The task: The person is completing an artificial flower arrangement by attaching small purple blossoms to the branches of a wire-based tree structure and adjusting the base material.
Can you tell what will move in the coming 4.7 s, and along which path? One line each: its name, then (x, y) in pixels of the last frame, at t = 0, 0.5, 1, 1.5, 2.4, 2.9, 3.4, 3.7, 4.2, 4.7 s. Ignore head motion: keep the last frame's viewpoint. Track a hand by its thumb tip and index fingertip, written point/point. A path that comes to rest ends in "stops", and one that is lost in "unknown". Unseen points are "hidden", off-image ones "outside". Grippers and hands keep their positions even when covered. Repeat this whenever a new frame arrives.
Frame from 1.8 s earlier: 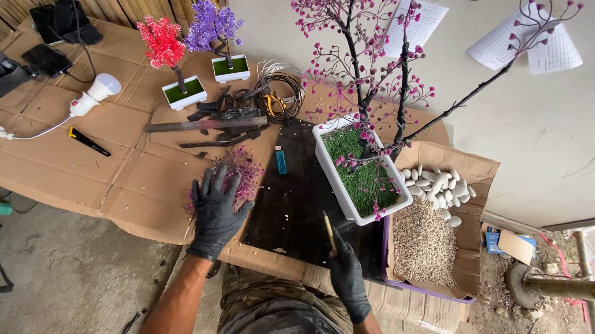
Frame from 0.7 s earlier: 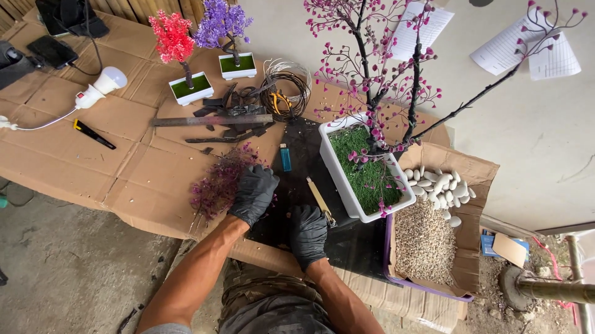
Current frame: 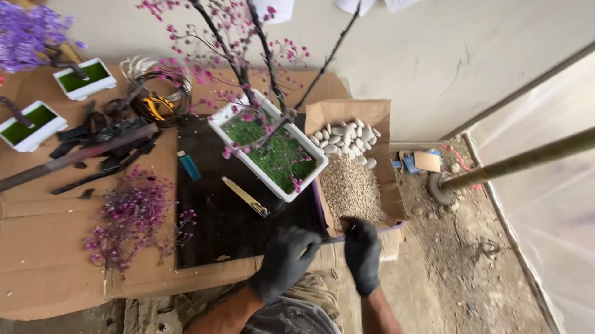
long rusty metal bar: (79, 157) (79, 157) (79, 157) (79, 157) (79, 157) (79, 157) (79, 157) (81, 159) (89, 174) (89, 178)
left hand: (312, 242)/(316, 247) (344, 220)/(342, 210) (198, 241)/(189, 226) (151, 234)/(158, 218) (91, 180)/(93, 180) (86, 181)/(78, 171) (140, 152)/(125, 131) (144, 150)/(129, 137) (128, 149)/(133, 142) (133, 155)/(134, 143)
right hand: (346, 224)/(342, 219) (369, 205)/(370, 201) (257, 224)/(260, 212) (267, 219)/(260, 206) (270, 228)/(267, 218) stops

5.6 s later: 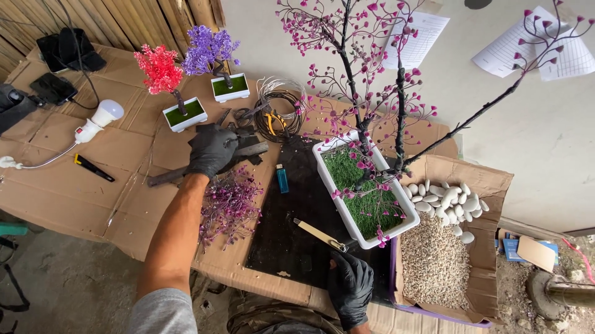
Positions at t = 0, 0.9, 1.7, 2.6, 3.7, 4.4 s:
left hand: (235, 144)/(235, 139) (220, 151)/(211, 129) (221, 212)/(213, 202) (201, 194)/(205, 188) (221, 193)/(215, 182) (228, 195)/(221, 174)
right hand: (335, 262)/(334, 254) (331, 265)/(337, 259) (340, 299)/(334, 291) (304, 286)/(301, 274) (223, 239)/(218, 225) (247, 206)/(249, 206)

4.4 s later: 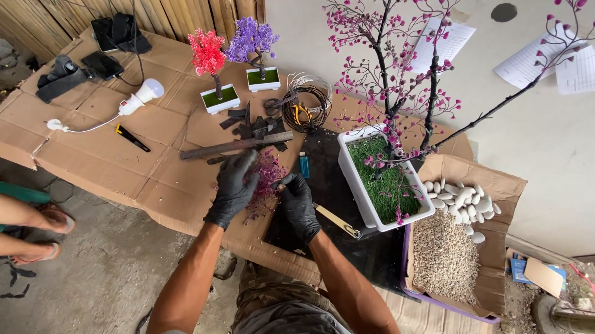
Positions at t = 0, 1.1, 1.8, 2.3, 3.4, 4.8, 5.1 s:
small purple blossom sprig: (273, 186) (282, 188) (273, 188) (282, 174) (409, 225) (433, 255) (474, 251)
left hand: (258, 172)/(256, 151) (272, 184)/(270, 180) (265, 180)/(261, 187) (259, 174)/(258, 175) (362, 237)/(368, 232) (389, 250)/(389, 246) (376, 178)/(376, 171)
right hand: (278, 181)/(280, 181) (292, 188)/(293, 182) (280, 188)/(282, 181) (286, 181)/(295, 163) (387, 231)/(405, 214) (387, 253)/(391, 249) (432, 241)/(432, 239)

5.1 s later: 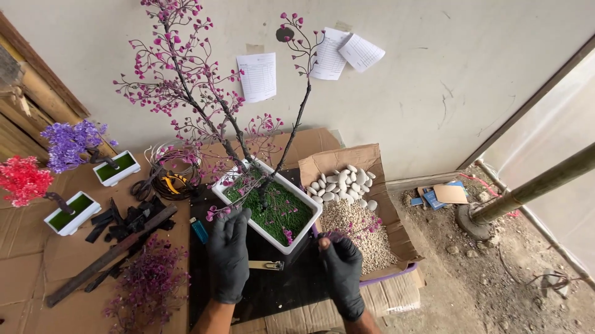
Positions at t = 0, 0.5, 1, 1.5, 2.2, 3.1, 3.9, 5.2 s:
small purple blossom sprig: (354, 231) (335, 181) (317, 174) (319, 171) (321, 175) (316, 169) (313, 165) (311, 167)
left hand: (242, 219)/(244, 210) (257, 192)/(242, 184) (270, 201)/(272, 190) (272, 192)/(262, 187) (265, 202)/(261, 191) (263, 203)/(256, 194) (268, 198)/(262, 192) (263, 196)/(260, 192)
right hand: (322, 241)/(322, 240) (298, 185)/(305, 193) (285, 181)/(287, 176) (285, 179)/(289, 174) (286, 183)/(290, 179) stops

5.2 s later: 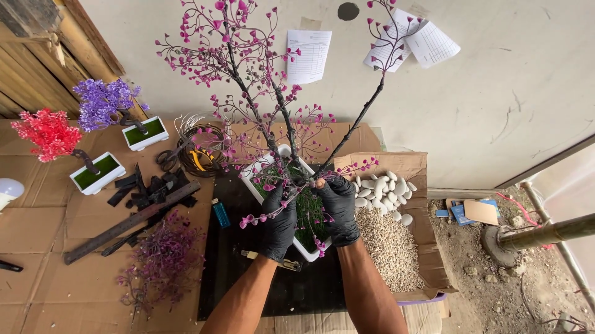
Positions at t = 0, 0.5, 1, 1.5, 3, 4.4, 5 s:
white planter with artificial magenta blossom tree: (296, 200) (296, 200) (296, 200) (296, 200) (296, 204) (300, 214) (299, 212)
small purple blossom sprig: (350, 168) (351, 169) (358, 177) (359, 181) (336, 239) stops
left hand: (293, 192)/(290, 187) (295, 193)/(292, 185) (292, 194)/(289, 181) (295, 192)/(285, 178) (299, 194)/(285, 183) (283, 232)/(279, 201) (280, 229)/(273, 201)
right hand: (315, 179)/(319, 177) (312, 181)/(318, 178) (307, 185)/(318, 182) (314, 184)/(320, 178) (342, 221)/(346, 208) (336, 242)/(340, 240) (321, 214)/(324, 213)

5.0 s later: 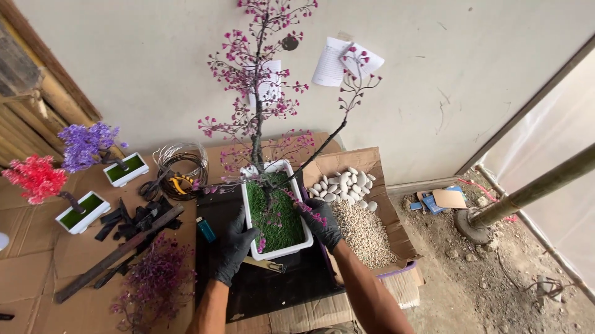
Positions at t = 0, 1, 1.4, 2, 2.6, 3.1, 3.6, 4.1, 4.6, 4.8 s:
left hand: (261, 226)/(252, 204) (248, 210)/(244, 201) stops
right hand: (295, 207)/(298, 207) (290, 206)/(298, 220) (291, 205)/(300, 220) (293, 206)/(300, 220) (292, 205)/(300, 220) (292, 205)/(298, 221) (291, 206)/(298, 221) (293, 210)/(293, 216) stops

